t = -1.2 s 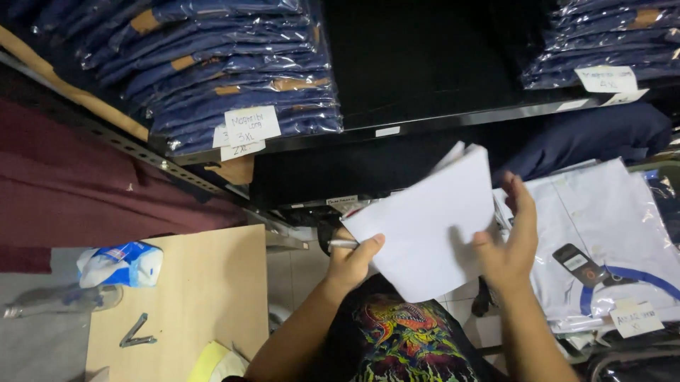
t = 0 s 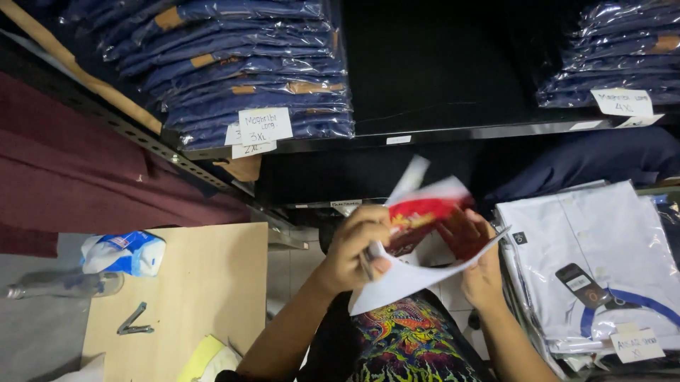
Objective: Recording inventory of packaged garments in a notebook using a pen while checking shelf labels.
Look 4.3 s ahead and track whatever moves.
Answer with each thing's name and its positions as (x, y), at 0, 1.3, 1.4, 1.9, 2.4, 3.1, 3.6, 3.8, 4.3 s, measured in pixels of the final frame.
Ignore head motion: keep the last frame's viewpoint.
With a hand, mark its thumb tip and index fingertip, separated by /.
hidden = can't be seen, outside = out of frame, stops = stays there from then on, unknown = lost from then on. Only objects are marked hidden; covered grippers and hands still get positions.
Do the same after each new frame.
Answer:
notebook with red cover and white pages: (420, 239) (352, 252) (360, 256) (437, 264) (467, 272) (428, 155) (418, 123) (419, 128) (425, 126)
silver pen: (367, 262) (312, 245) (318, 250) (395, 261) (417, 260) (393, 172) (328, 164) (311, 183) (277, 224)
left hand: (386, 267)/(387, 246) (324, 241)/(318, 235) (331, 244)/(324, 239) (408, 257)/(398, 251) (430, 257)/(422, 248) (393, 137)/(386, 100) (339, 154)/(303, 136) (338, 198)/(345, 189) (316, 225)/(316, 220)
right hand: (465, 261)/(467, 215) (410, 260)/(415, 256) (417, 262)/(423, 258) (497, 264)/(504, 257) (523, 268)/(523, 265) (545, 128)/(571, 96) (477, 55)/(466, 42) (476, 56)/(464, 43) (468, 54)/(459, 42)

